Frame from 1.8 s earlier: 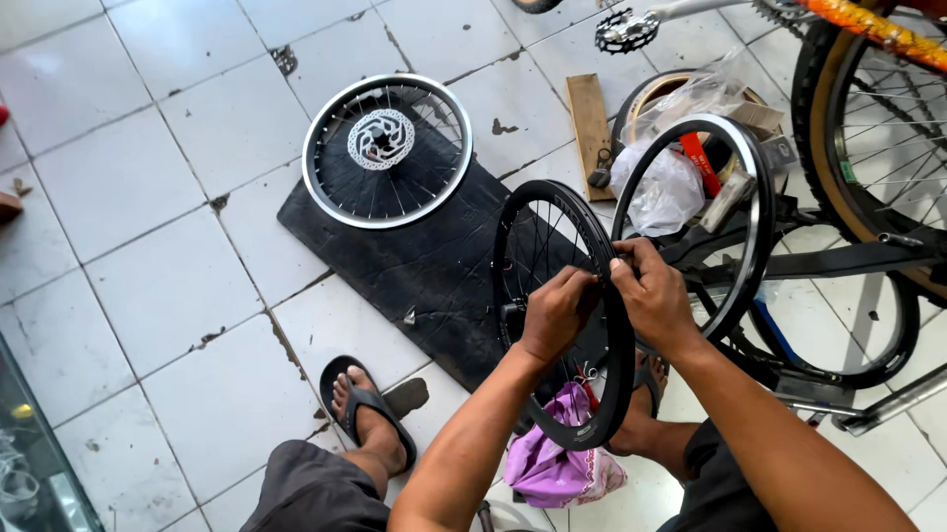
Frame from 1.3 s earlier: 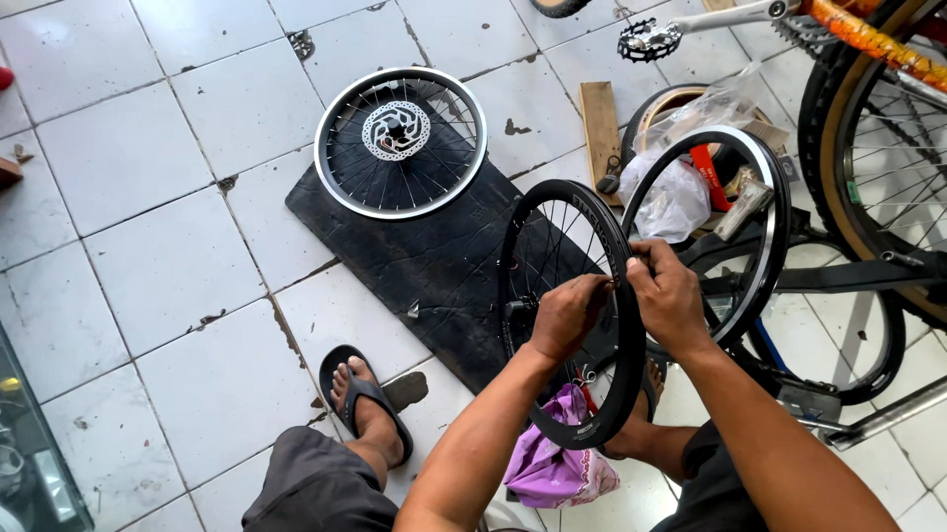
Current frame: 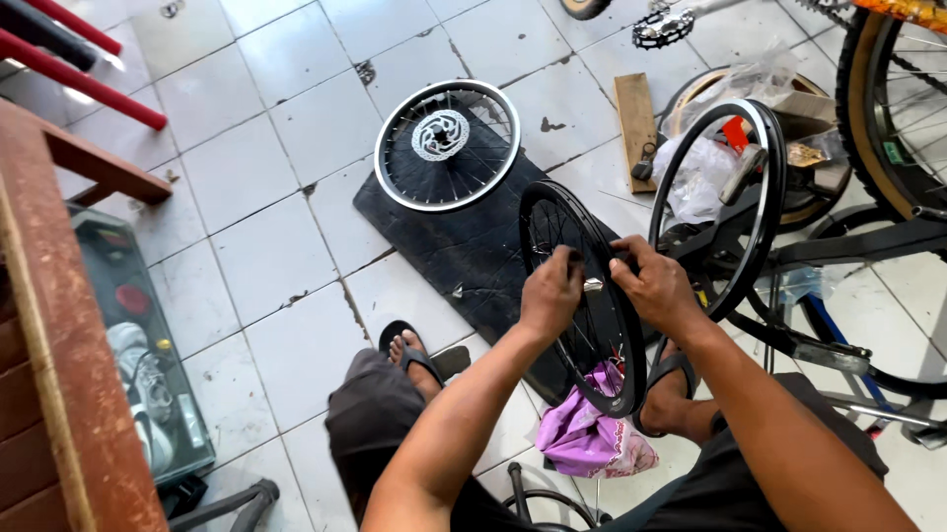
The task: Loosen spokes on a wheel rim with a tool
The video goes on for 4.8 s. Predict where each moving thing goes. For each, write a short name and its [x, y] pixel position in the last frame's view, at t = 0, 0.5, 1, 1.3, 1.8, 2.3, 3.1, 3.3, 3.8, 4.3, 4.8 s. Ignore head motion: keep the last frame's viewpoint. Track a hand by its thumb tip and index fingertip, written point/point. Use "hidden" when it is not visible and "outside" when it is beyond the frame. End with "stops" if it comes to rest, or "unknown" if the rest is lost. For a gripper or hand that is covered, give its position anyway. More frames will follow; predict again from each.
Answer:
black spoked bicycle wheel: [582, 299] [577, 302] [574, 301] [574, 296] [576, 296] [580, 296] [575, 309] [579, 311] [578, 311] [577, 303] [552, 300]
left hand: [581, 268]/[576, 258] [581, 267]/[574, 262] [582, 265]/[584, 260] [584, 265]/[581, 254] [584, 267]/[583, 259] [582, 269]/[584, 263] [579, 269]/[572, 269] [578, 276]/[584, 260] [583, 269]/[583, 259] [578, 266]/[579, 261] [572, 243]/[534, 245]
right hand: [614, 260]/[612, 246] [597, 269]/[596, 258] [601, 267]/[602, 255] [600, 271]/[602, 256] [600, 271]/[602, 257] [605, 270]/[605, 257] [593, 273]/[597, 261] [601, 275]/[603, 265] [601, 275]/[603, 266] [597, 271]/[601, 266] [561, 260]/[552, 256]

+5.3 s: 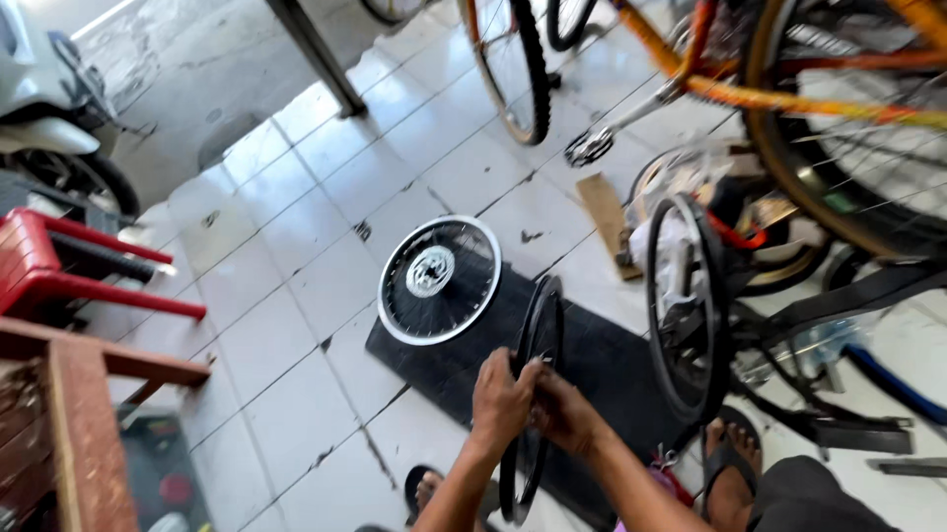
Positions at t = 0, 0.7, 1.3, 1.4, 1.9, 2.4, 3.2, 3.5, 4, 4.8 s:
black spoked bicycle wheel: [533, 396] [526, 375] [528, 373] [527, 374] [529, 375] [519, 372] [528, 365] stops
left hand: [537, 362]/[517, 363] [494, 340]/[497, 338] [495, 340]/[498, 341] [495, 343]/[498, 342] [496, 343]/[500, 344] [489, 337]/[481, 332] [509, 343]/[498, 334] [514, 340]/[502, 332] [512, 347]/[499, 336] [501, 342]/[491, 334]
right hand: [530, 374]/[530, 370] [500, 364]/[498, 355] [501, 365]/[497, 360] [501, 361]/[493, 366] [500, 361]/[494, 367] [492, 363]/[491, 377] [504, 368]/[503, 356] [507, 364]/[499, 351] [504, 368]/[499, 360] [495, 355]/[490, 362]

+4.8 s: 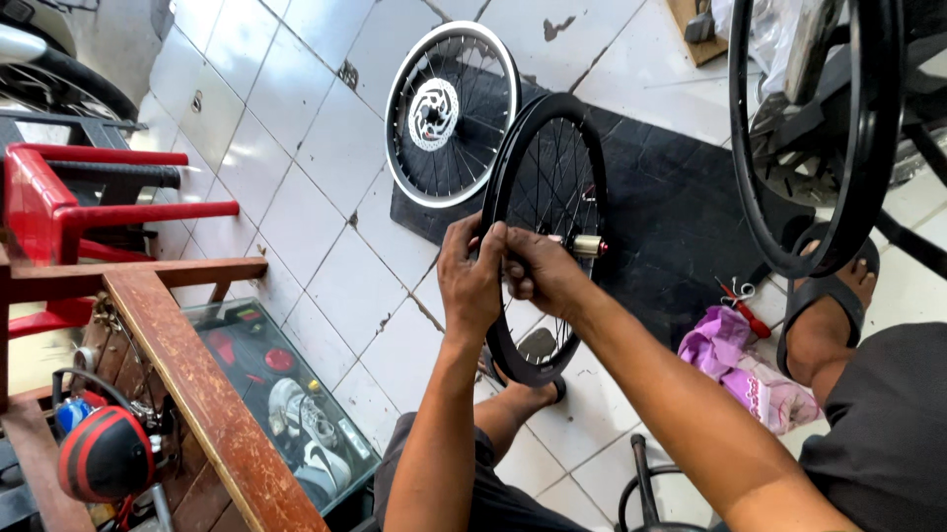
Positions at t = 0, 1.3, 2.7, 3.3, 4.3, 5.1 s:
right hand: [504, 231]/[499, 241] [505, 248]/[504, 253] [508, 247]/[500, 241] [503, 239]/[499, 249] [517, 247]/[516, 243] [516, 247]/[511, 247]

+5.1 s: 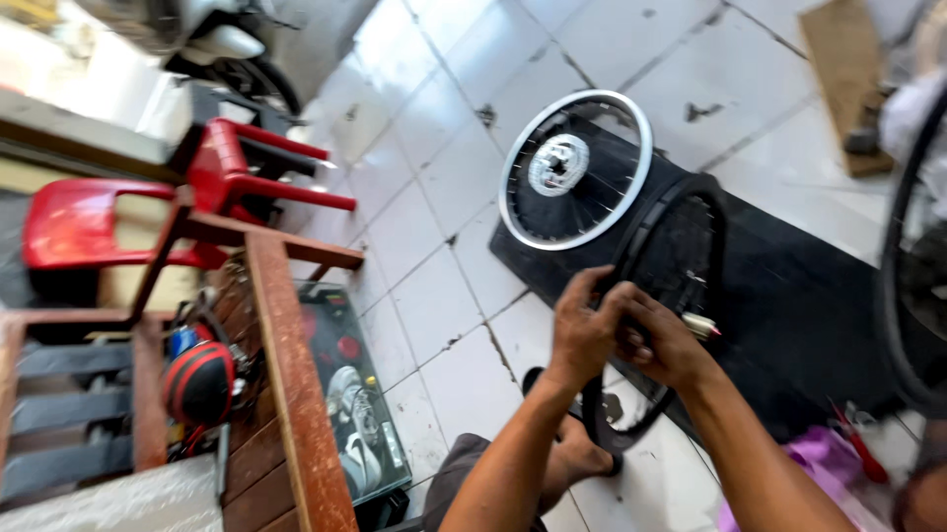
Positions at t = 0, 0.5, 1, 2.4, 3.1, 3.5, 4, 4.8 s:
black spoked bicycle wheel: [654, 313] [658, 307] [652, 306] [652, 296] [648, 301] [663, 301] [658, 286] [660, 286]
left hand: [628, 285]/[614, 266] [603, 272]/[610, 286] [610, 271]/[598, 302] [609, 267]/[597, 291] [610, 270]/[598, 294] [635, 298]/[625, 288] [625, 277]/[606, 248] [619, 269]/[612, 242]
right hand: [626, 300]/[621, 298] [617, 296]/[609, 297] [616, 294]/[613, 312] [600, 331]/[599, 308] [634, 308]/[630, 308] [639, 281]/[635, 275] [609, 305]/[604, 305] [611, 307]/[607, 302]

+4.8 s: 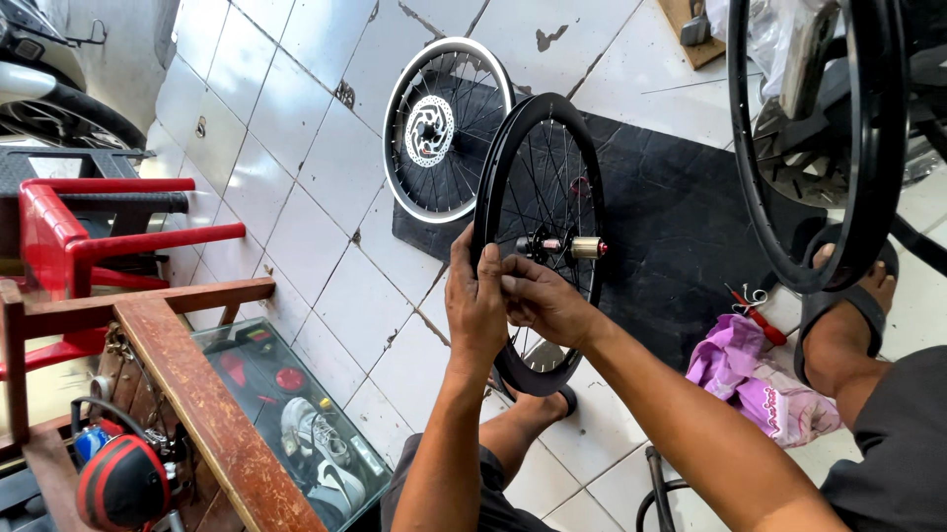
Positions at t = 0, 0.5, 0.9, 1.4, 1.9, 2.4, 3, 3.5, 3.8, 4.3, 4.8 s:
black spoked bicycle wheel: [539, 245] [527, 250] [499, 262] [470, 250] [515, 286] [590, 296] [616, 374] [619, 403] [620, 426] [622, 462] [595, 461]
small red spoke wrench: [580, 188] [580, 188] [591, 197] [598, 204] [597, 235] [631, 358] [627, 335] [601, 384] [601, 397] [577, 397] [552, 431]
left hand: [487, 246]/[476, 217] [478, 261]/[473, 261] [459, 289]/[460, 291] [443, 279]/[438, 287] [504, 270]/[488, 264] [565, 275]/[544, 246] [571, 279]/[556, 245] [571, 321]/[535, 332] [578, 366]/[536, 358] [563, 404]/[540, 404] [520, 392]/[502, 385]
right hand: [502, 277]/[498, 273] [553, 232]/[540, 234] [608, 200]/[600, 193] [606, 220]/[612, 207] [608, 247]/[614, 234] [616, 366]/[616, 327] [596, 306]/[603, 315] [570, 364]/[573, 321] [563, 379]/[570, 321] [547, 374]/[544, 351] [560, 382]/[542, 360]

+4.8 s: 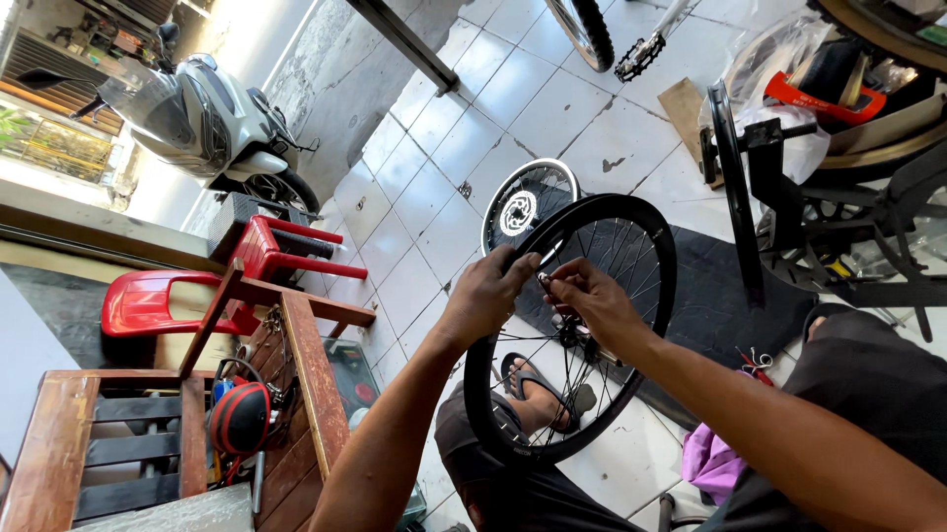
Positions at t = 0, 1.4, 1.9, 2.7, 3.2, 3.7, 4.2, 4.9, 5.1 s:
black spoked bicycle wheel: [570, 328] [567, 332] [564, 331] [565, 337] [568, 335] [578, 345] [585, 333] [572, 327] [576, 318]
left hand: [532, 255]/[526, 274] [536, 260]/[526, 276] [528, 262]/[524, 288] [541, 263]/[526, 294] [547, 261]/[539, 281] [561, 262]/[545, 282] [579, 282]/[566, 290] [560, 272]/[556, 279] [565, 264]/[560, 269]
right hand: [557, 281]/[551, 279] [547, 291]/[540, 280] [536, 301]/[537, 278] [541, 288]/[535, 291] [554, 289]/[543, 278] [559, 281]/[547, 301] [584, 297]/[591, 317] [580, 287]/[574, 284] [578, 286]/[575, 286]

